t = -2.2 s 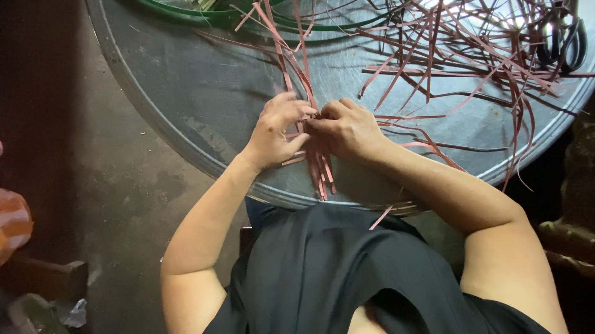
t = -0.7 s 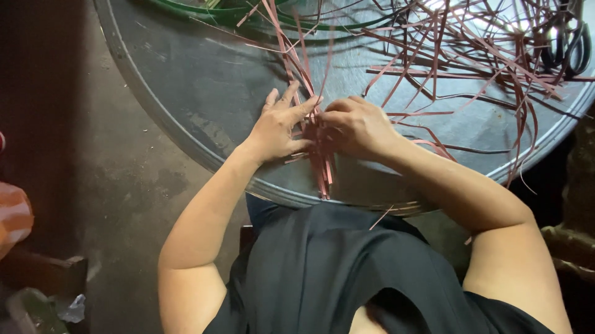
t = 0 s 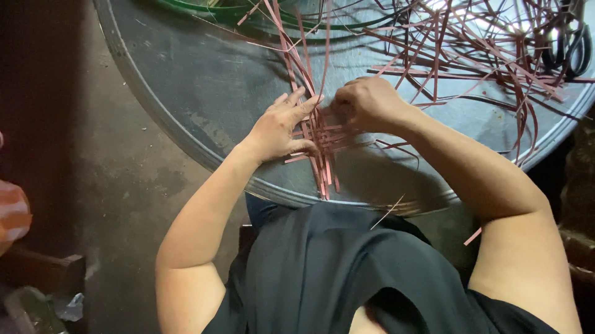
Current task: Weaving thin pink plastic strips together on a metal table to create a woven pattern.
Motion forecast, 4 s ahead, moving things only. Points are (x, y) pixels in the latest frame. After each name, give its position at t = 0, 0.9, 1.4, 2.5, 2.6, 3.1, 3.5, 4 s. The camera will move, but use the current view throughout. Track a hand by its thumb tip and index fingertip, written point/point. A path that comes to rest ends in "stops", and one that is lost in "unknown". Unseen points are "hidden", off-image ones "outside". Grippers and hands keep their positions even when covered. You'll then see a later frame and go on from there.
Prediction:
thin pink plastic strip: (426, 105) (417, 98) (399, 111) (400, 108) (400, 107) (395, 101) stops
left hand: (319, 153)/(320, 98) (317, 150)/(318, 98) (311, 144)/(291, 85) (313, 140)/(306, 116) (312, 140)/(306, 118) (313, 147)/(308, 124) (315, 155)/(308, 126) (314, 154)/(309, 128)
right hand: (341, 115)/(340, 108) (340, 109)/(336, 109) (315, 141)/(316, 114) (316, 140)/(319, 118) (316, 141)/(320, 119) (318, 152)/(322, 123) (322, 156)/(322, 122) (321, 156)/(328, 116)

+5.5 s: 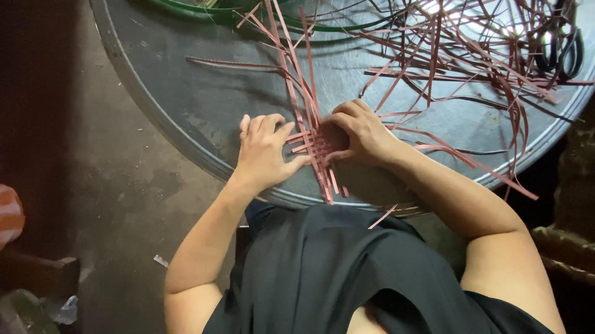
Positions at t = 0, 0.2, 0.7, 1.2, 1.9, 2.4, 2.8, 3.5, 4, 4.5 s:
left hand: (307, 160)/(293, 126) (308, 163)/(295, 127) (313, 166)/(298, 125) (315, 165)/(303, 127) (318, 166)/(302, 125) (319, 157)/(320, 135) (320, 156)/(321, 137) (322, 157)/(321, 136) (323, 158)/(317, 133) (276, 136)/(255, 68)
right hand: (321, 165)/(323, 125) (323, 163)/(323, 123) (323, 163)/(322, 123) (322, 163)/(321, 124) (323, 164)/(321, 124) (326, 163)/(321, 126) (380, 57)/(392, 39) unknown

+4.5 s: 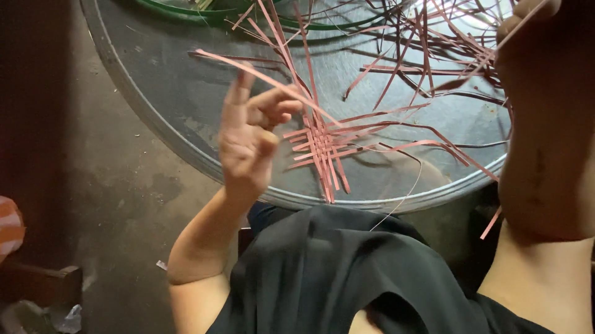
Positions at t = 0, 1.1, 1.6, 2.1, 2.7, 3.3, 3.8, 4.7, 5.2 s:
long pink plastic strip: (321, 111) (355, 106) (352, 100) (338, 105) (409, 107) (409, 105) stops
left hand: (272, 136)/(248, 69) (274, 125)/(279, 132) (292, 109)/(295, 110) (307, 115)/(304, 108) (316, 133)/(311, 120) (316, 132)/(313, 116) (313, 132)/(316, 114) (309, 129)/(318, 123) (311, 127)/(311, 127)
right hand: (531, 21)/(537, 38) outside/(585, 1) (433, 116)/(441, 108) (359, 99)/(356, 108) (355, 127)/(355, 129) (339, 125)/(342, 121) (330, 110)/(328, 108) (314, 102)/(311, 105) (309, 108)/(309, 110)

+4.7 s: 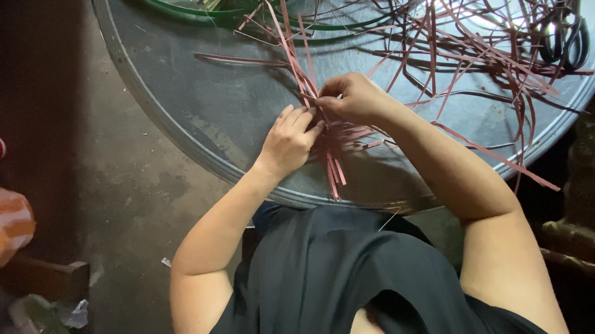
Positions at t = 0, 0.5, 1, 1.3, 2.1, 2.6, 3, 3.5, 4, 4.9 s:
long pink plastic strip: (416, 103) (416, 102) (414, 104) (416, 103) (439, 97) (453, 132) (451, 132) (451, 126) (448, 129) (445, 130)
left hand: (315, 129)/(323, 124) (317, 128)/(317, 127) (318, 128)/(319, 127) (316, 130)/(323, 123) (321, 135)/(316, 107) (323, 137)/(321, 108) (323, 136)/(323, 114) (321, 136)/(319, 112) (318, 135)/(313, 109) (316, 115)/(315, 100)
right hand: (320, 103)/(317, 106) (315, 109)/(315, 111) (308, 104)/(308, 104) (328, 93)/(327, 90) (362, 106)/(356, 103) (354, 108)/(348, 105) (348, 110)/(340, 104) (338, 114)/(335, 109) stops

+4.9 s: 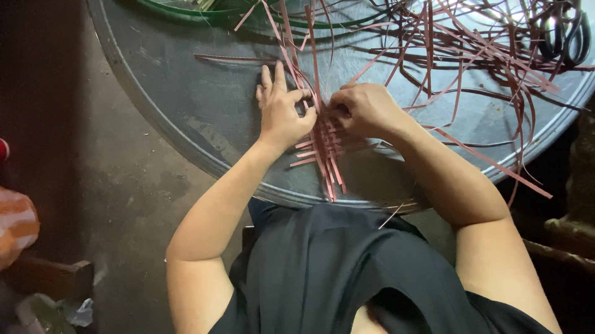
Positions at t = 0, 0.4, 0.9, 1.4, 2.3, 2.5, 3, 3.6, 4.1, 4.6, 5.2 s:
left hand: (312, 113)/(310, 99) (310, 103)/(314, 94) (310, 95)/(309, 93) (309, 87)/(308, 81) (313, 89)/(312, 78) (316, 95)/(307, 87) (312, 94)/(310, 98) (314, 90)/(309, 98) (314, 121)/(312, 109) (313, 128)/(310, 111) (313, 128)/(312, 99)
right hand: (335, 116)/(331, 111) (338, 113)/(338, 115) (336, 112)/(344, 115) (338, 113)/(347, 116) (337, 113)/(344, 117) (334, 111)/(345, 118) (335, 111)/(345, 116) (336, 112)/(344, 116) stops

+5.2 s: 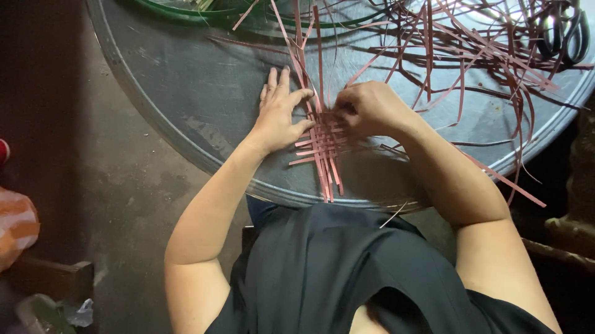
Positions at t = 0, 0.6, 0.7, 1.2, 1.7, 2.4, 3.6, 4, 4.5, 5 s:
long pink plastic strip: (444, 127) (448, 126) (448, 126) (448, 124) (449, 121) (453, 119) (439, 115) stops
left hand: (312, 127)/(311, 97) (315, 129)/(318, 100) (314, 129)/(318, 101) (314, 129)/(319, 105) (314, 130)/(318, 104) (315, 129)/(318, 107) (309, 129)/(309, 98) (291, 91)/(283, 91) (313, 90)/(298, 85) (301, 99)/(303, 91)
right hand: (340, 116)/(338, 113) (340, 117)/(335, 114) (341, 115)/(336, 113) (343, 113)/(333, 105) (341, 109)/(333, 106) (344, 110)/(335, 107) (333, 116)/(326, 111) (332, 118)/(327, 111) stops

